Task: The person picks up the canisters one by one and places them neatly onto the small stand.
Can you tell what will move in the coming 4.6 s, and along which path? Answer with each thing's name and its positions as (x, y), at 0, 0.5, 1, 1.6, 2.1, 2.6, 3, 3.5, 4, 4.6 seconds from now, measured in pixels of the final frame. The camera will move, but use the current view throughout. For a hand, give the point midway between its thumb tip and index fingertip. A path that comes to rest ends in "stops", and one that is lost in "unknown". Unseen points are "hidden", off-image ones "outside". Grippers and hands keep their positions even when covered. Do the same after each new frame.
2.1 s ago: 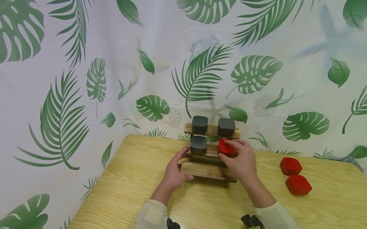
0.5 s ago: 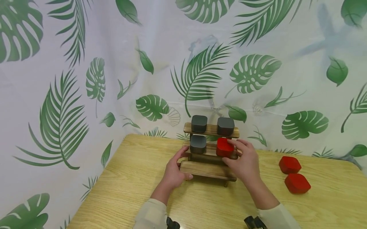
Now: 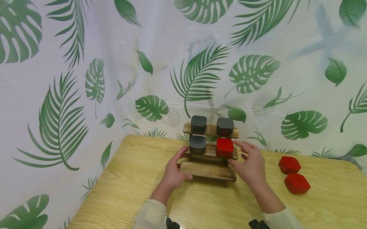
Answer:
right hand: (233, 148) (239, 149) (247, 152) (257, 155) (266, 159) (274, 162) (280, 165) (286, 167) (289, 170) (289, 172)

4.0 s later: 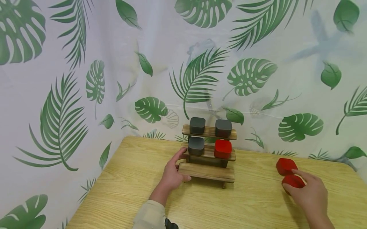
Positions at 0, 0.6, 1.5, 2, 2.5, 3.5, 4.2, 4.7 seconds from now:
red square canister: (294, 184) (293, 184) (290, 183) (289, 182) (287, 182) (278, 182) (269, 181) (263, 182)
right hand: (286, 172) (286, 173) (283, 176) (281, 175) (279, 175) (272, 174) (263, 175) (259, 175)

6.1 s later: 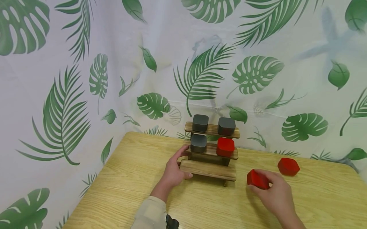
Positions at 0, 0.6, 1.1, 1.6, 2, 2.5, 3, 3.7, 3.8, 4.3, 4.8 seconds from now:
red square canister: (257, 180) (251, 180) (247, 180) (242, 178) (238, 176) (232, 175) (228, 173) (220, 171) (219, 171) (214, 169) (209, 167)
right hand: (252, 173) (247, 173) (242, 173) (238, 171) (235, 170) (229, 168) (226, 166) (218, 165) (217, 165) (212, 164) (208, 163)

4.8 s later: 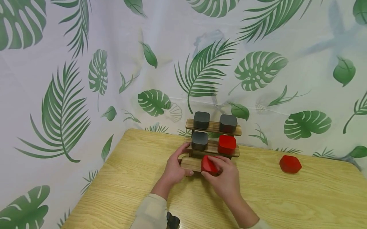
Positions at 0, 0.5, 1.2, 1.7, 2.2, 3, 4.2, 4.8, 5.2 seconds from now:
red square canister: (210, 165) (206, 163) (201, 162) (199, 161) stops
right hand: (209, 160) (205, 158) (200, 158) (199, 157) (198, 157) (202, 158) (224, 162) (234, 161) (242, 160)

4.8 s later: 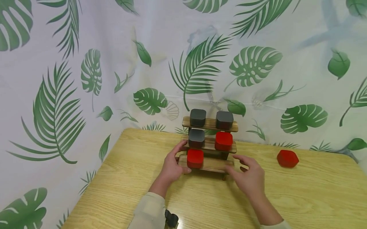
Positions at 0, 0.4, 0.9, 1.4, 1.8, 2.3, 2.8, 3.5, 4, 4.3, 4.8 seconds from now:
right hand: (231, 157) (239, 156) (248, 155) (260, 155) (269, 155) (278, 156) (283, 154) (283, 153) stops

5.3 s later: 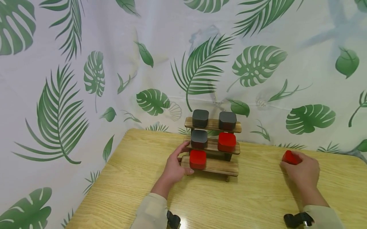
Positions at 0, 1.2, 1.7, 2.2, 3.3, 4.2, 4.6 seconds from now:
red square canister: (292, 158) (290, 157) (287, 157) (282, 157) (270, 160) (258, 163) (253, 165)
right hand: (285, 154) (283, 153) (280, 152) (275, 152) (264, 154) (253, 157) (248, 157)

